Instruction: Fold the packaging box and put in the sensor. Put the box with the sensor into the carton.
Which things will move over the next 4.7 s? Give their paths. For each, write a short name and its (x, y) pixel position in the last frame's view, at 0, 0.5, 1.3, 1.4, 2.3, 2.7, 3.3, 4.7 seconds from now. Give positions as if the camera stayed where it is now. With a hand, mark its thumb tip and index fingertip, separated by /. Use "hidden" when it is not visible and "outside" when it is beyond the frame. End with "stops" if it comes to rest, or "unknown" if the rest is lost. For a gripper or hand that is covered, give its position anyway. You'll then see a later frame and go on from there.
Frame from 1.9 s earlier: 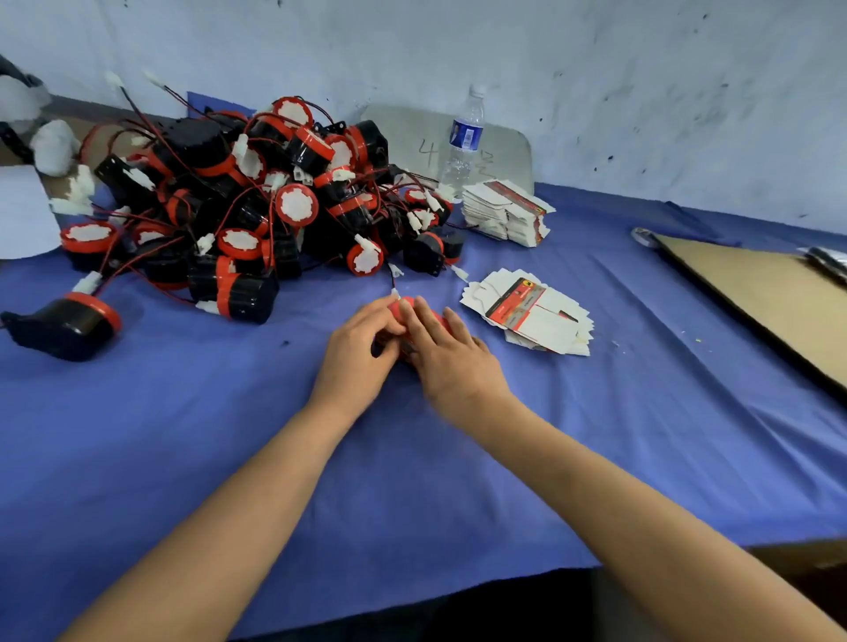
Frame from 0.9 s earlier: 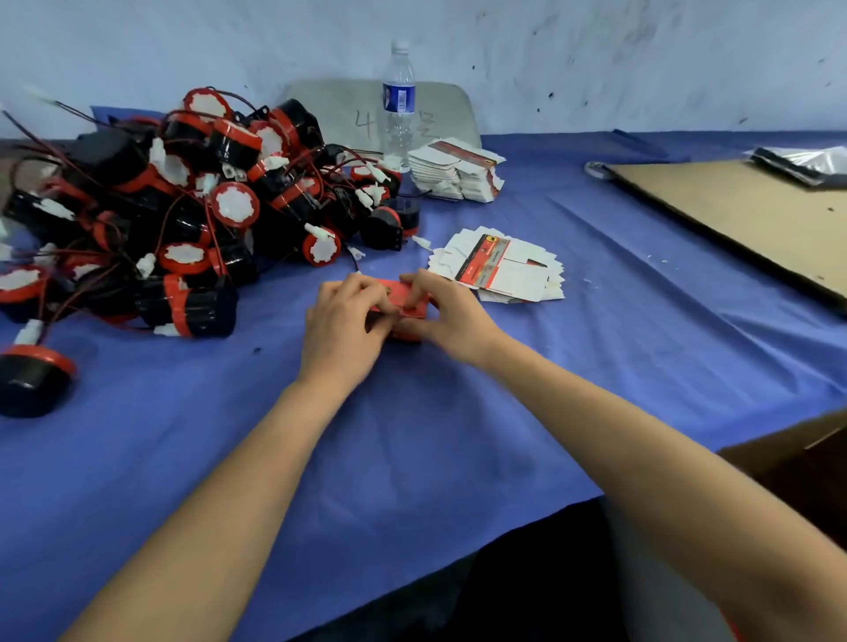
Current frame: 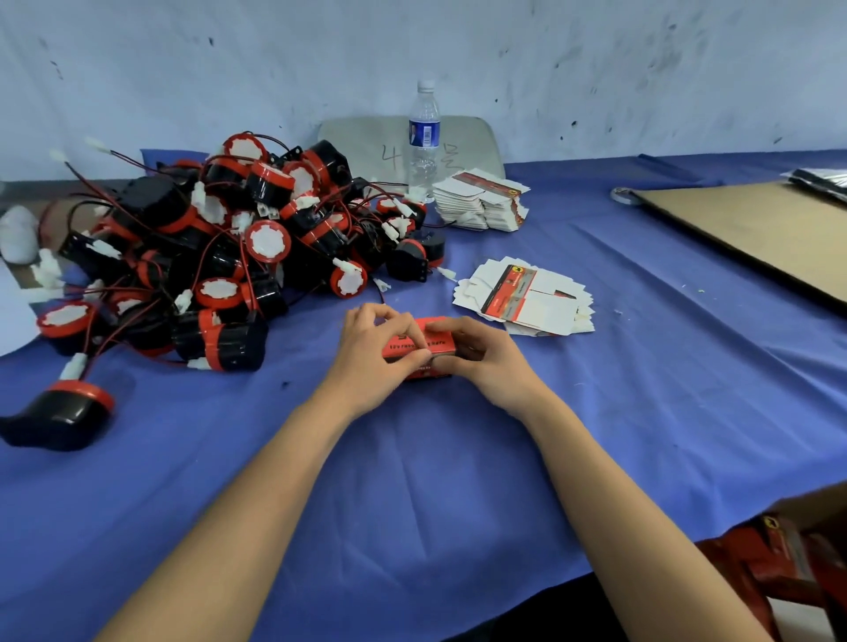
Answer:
red and white packaging box: (421, 348) (416, 350) (837, 422) outside hidden hidden hidden hidden
red and white packaging box: (523, 297) (523, 297) (523, 297) (523, 297) (522, 283) (445, 276) (399, 316) (419, 312)
left hand: (426, 352)/(424, 349) (428, 372)/(429, 331) (348, 312)/(396, 357) (349, 314)/(398, 361) (366, 322)/(408, 362) (377, 316)/(345, 268) (404, 319)/(335, 266) (426, 343)/(368, 263)
right hand: (432, 361)/(426, 332) (436, 345)/(426, 292) (791, 426)/outside (805, 453)/outside (506, 290)/(518, 279) (472, 278)/(462, 260) (422, 289)/(426, 263) (450, 274)/(449, 242)

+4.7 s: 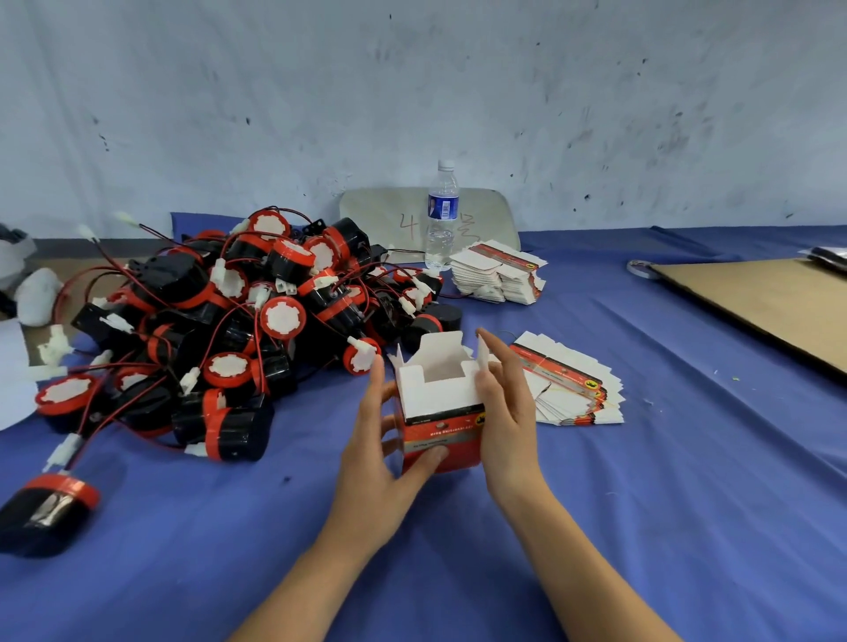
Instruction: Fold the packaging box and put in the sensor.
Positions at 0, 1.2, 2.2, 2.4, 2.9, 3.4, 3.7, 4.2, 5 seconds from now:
red and white packaging box: (439, 410) (431, 431) (410, 416) (414, 421) (421, 420) (422, 429) (424, 400) (422, 404) (400, 403)
black and red wired sensor: (238, 433) (238, 433) (238, 433) (238, 433) (238, 433) (238, 433) (238, 433) (295, 391) (418, 419)
left hand: (445, 442)/(386, 357) (406, 411)/(423, 385) (442, 447)/(374, 342) (460, 452)/(357, 339) (436, 452)/(379, 342) (464, 468)/(379, 341) (417, 443)/(370, 340) (304, 385)/(258, 352) (443, 455)/(419, 397)
right hand: (473, 367)/(472, 333) (461, 375)/(429, 390) (417, 418)/(402, 362) (417, 414)/(410, 356) (408, 415)/(410, 355) (428, 436)/(416, 350) (427, 419)/(439, 333) (435, 404)/(413, 367) (450, 382)/(446, 375)

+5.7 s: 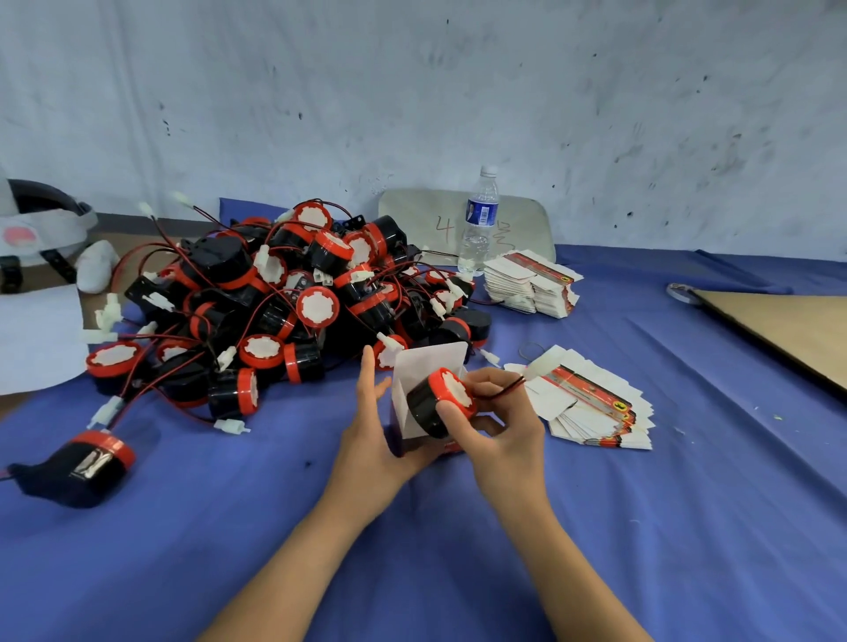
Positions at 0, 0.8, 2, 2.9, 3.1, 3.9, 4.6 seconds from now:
red and white packaging box: (421, 404) (430, 408) (437, 413) (441, 416) (434, 418) (447, 419) (439, 424)
black and red wired sensor: (441, 402) (434, 418) (427, 419) (434, 431) (427, 434) (448, 424) (439, 422)
left hand: (456, 449)/(378, 345) (447, 443)/(399, 350) (432, 440)/(428, 433) (447, 444)/(461, 396) (444, 439)/(442, 415) (456, 449)/(443, 378) (436, 423)/(434, 376)
right hand: (441, 406)/(465, 382) (441, 413)/(440, 418) (462, 407)/(467, 407) (455, 413)/(455, 432) (443, 418)/(447, 439) (465, 396)/(453, 384) (459, 399)/(448, 418)

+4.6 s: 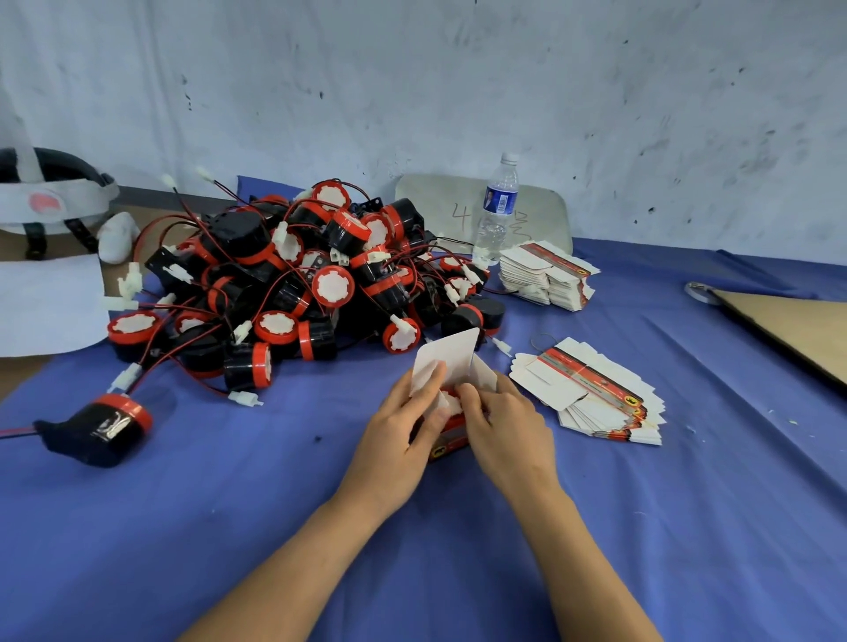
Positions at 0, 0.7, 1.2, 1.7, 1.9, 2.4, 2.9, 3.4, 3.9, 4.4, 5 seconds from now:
red and white packaging box: (449, 408) (445, 405) (444, 408) (447, 410) (447, 408) (459, 420) (447, 419) (450, 420) (458, 421) (463, 421) (465, 424)
left hand: (447, 405)/(447, 359) (449, 411)/(459, 387) (439, 410)/(454, 388) (435, 417)/(445, 375) (424, 431)/(451, 391) (464, 443)/(472, 423) (427, 409)/(416, 405) (418, 405)/(425, 397) (430, 407)/(426, 405) (434, 415)/(425, 417) (445, 424)/(438, 426)
right hand: (469, 384)/(457, 402) (465, 389)/(460, 361) (462, 399)/(481, 354) (464, 404)/(453, 375) (465, 401)/(457, 373) (466, 385)/(456, 375) (443, 415)/(437, 387) (444, 421)/(437, 400) (469, 424)/(446, 412) (459, 421)/(446, 388) (453, 424)/(453, 360)

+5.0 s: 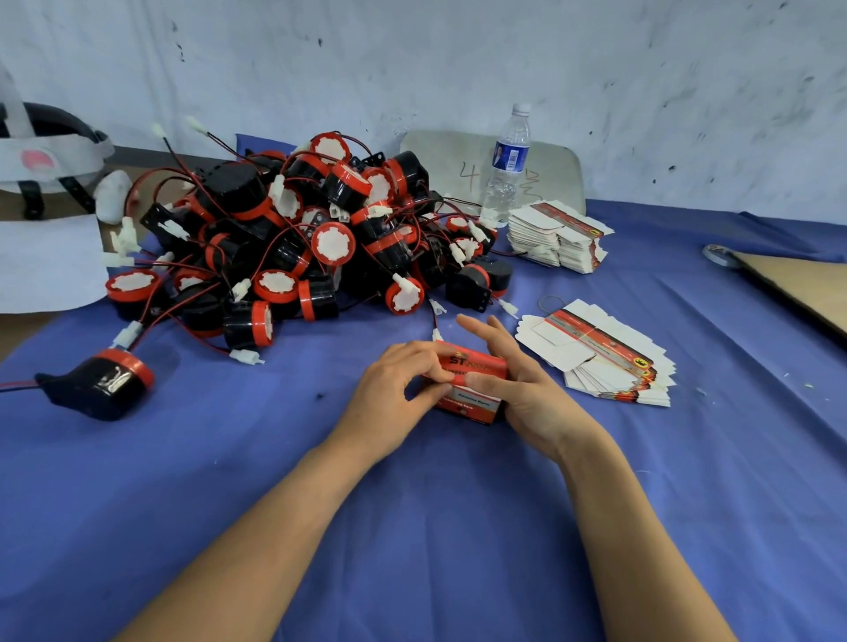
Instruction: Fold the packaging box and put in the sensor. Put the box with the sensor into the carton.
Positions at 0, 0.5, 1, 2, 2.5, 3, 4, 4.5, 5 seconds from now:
red and white packaging box: (467, 383) (465, 381) (445, 365) (436, 360) (453, 376) (465, 397) outside outside hidden
left hand: (447, 383)/(440, 384) (444, 384)/(445, 378) (435, 375)/(438, 368) (428, 371)/(429, 364) (448, 380)/(451, 342) (486, 424)/(462, 378) (457, 397)/(458, 381) (444, 395)/(457, 401) (449, 405)/(462, 412)
right hand: (455, 382)/(456, 318) (474, 409)/(470, 380) (455, 380)/(450, 357) (458, 376)/(446, 366) (449, 382)/(457, 342) (490, 356)/(478, 373) unknown

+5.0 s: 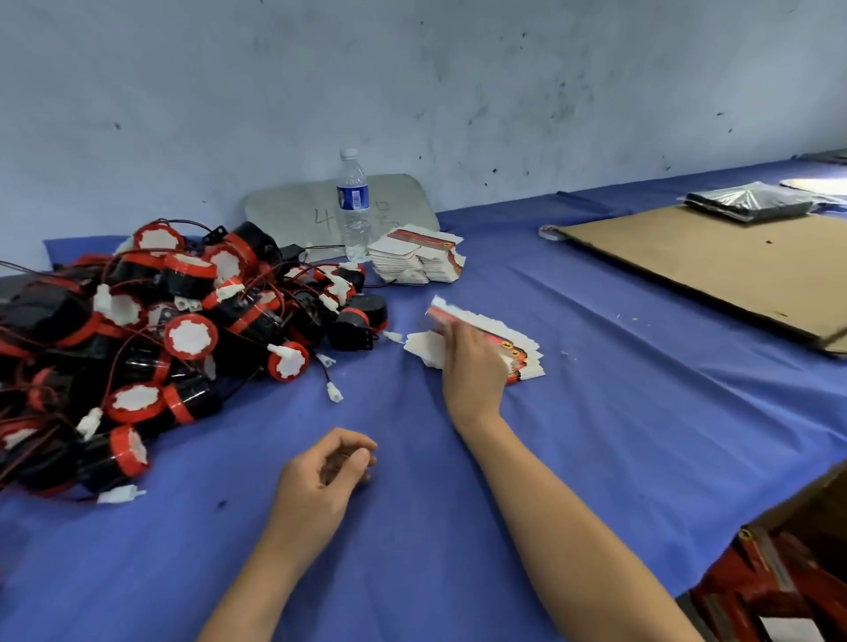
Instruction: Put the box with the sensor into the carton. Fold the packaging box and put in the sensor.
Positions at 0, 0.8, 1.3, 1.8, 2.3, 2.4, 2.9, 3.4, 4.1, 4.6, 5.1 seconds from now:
red and white packaging box: (466, 336) (388, 319) (296, 414) (290, 417) (296, 422) (299, 421) (327, 413) (310, 417) (311, 397) (306, 404) (316, 409)
left hand: (359, 454)/(373, 457) (339, 410)/(327, 387) (249, 418)/(254, 414) (262, 433)/(236, 408) (275, 432)/(209, 373) (274, 435)/(225, 369) (277, 430)/(297, 400) (207, 408)/(281, 385) (264, 406)/(301, 375) (281, 396)/(309, 373) (284, 403)/(292, 370)
right hand: (459, 336)/(450, 323) (438, 350)/(446, 344) (411, 366)/(386, 357) (360, 428)/(308, 350) (321, 472)/(293, 365) (326, 470)/(292, 366) (337, 398)/(321, 361) (307, 441)/(297, 394) (298, 449)/(310, 344) (280, 475)/(292, 346) (327, 399)/(327, 348)

